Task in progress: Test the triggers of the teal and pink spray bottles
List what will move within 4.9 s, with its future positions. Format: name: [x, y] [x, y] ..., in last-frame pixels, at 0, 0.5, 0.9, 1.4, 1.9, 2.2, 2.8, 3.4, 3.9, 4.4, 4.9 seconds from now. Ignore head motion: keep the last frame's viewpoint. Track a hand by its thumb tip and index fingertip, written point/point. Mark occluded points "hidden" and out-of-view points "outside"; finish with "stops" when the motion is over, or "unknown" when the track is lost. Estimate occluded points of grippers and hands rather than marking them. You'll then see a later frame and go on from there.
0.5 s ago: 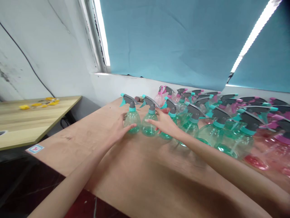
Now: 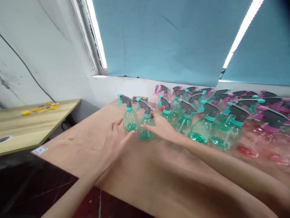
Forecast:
teal spray bottle with grey head: [147, 123] [208, 156] outside outside outside outside outside outside outside stops
left hand: [132, 130]/[123, 118] [212, 177]/[197, 142] outside/[276, 155] outside/[273, 153] [269, 189]/[253, 153] [267, 189]/[253, 156] [259, 186]/[247, 158] [258, 182]/[247, 160] stops
right hand: [143, 125]/[148, 116] [208, 168]/[200, 144] outside/[277, 138] outside/[286, 135] outside/[288, 131] outside outside/[279, 129] [286, 148]/[274, 125] outside/[271, 124] unknown

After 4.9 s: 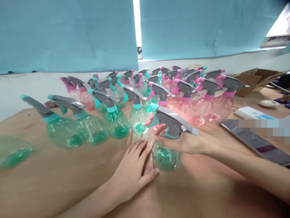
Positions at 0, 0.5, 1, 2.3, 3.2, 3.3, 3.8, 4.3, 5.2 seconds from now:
right hand: [158, 136]/[145, 124] [161, 136]/[158, 134] [156, 136]/[142, 117] [156, 136]/[141, 114] [161, 137]/[160, 131] [161, 137]/[158, 132] [156, 136]/[141, 115] [156, 137]/[143, 116] [156, 137]/[147, 133]

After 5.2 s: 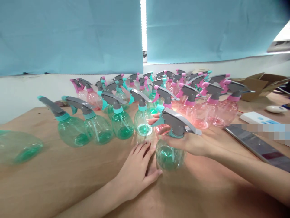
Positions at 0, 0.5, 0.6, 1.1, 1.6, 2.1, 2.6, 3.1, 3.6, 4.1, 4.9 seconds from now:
right hand: [162, 138]/[153, 134] [165, 138]/[155, 131] [166, 137]/[159, 130] [167, 138]/[157, 134] [163, 139]/[150, 124] [163, 137]/[152, 123] [164, 137]/[149, 121] [166, 138]/[155, 132] [170, 139]/[160, 135] [161, 136]/[148, 118] [156, 137]/[149, 127]

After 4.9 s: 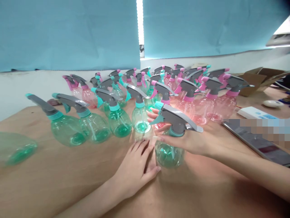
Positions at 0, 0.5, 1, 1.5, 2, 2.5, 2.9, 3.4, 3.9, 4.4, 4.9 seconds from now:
teal spray bottle with grey head: [172, 144] [172, 143] [77, 174] [28, 154] [40, 141] [40, 138] stops
teal spray bottle with grey head: [65, 127] [65, 127] [65, 127] [65, 127] [65, 127] [65, 127] [65, 135] [59, 145] [83, 192] [158, 161] [171, 149]
left hand: [158, 168]/[157, 145] [156, 168]/[155, 143] [82, 190]/[65, 165] [30, 165]/[5, 156] [43, 150]/[20, 142] [42, 149]/[21, 140] [38, 152]/[7, 140] [36, 185]/[29, 168] [98, 217]/[85, 168] [170, 187]/[153, 140] [181, 176]/[167, 132]
right hand: [154, 135]/[146, 124] [163, 153]/[161, 143] [34, 205]/[63, 169] [47, 150]/[68, 132] [36, 148]/[68, 125] [44, 143]/[73, 122] [49, 142]/[72, 124] [40, 158]/[68, 131] outside/[87, 170] [151, 170]/[151, 142] [154, 134]/[154, 126]

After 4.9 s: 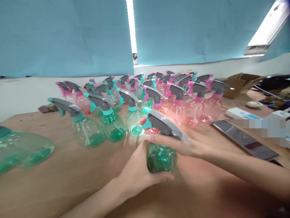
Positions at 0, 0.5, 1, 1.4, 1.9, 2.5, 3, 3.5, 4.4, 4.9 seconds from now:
teal spray bottle with grey head: [163, 150] [163, 146] [165, 145] [166, 145] [164, 143] [164, 142] stops
left hand: [174, 177]/[159, 135] [153, 172]/[150, 148] [147, 163]/[148, 148] stops
right hand: [145, 135]/[145, 128] [151, 136]/[138, 121] [160, 139]/[152, 133] [160, 139]/[166, 135] [155, 134]/[149, 134] [154, 136]/[142, 133] [151, 135]/[141, 134] [155, 136]/[148, 133] [155, 137]/[149, 135] [154, 135]/[146, 132]

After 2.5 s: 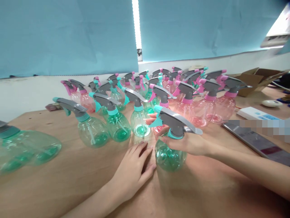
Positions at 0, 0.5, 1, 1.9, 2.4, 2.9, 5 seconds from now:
right hand: [162, 139]/[149, 136] [159, 138]/[148, 137] [162, 139]/[155, 136] [163, 139]/[156, 137] [162, 137]/[153, 133] unknown

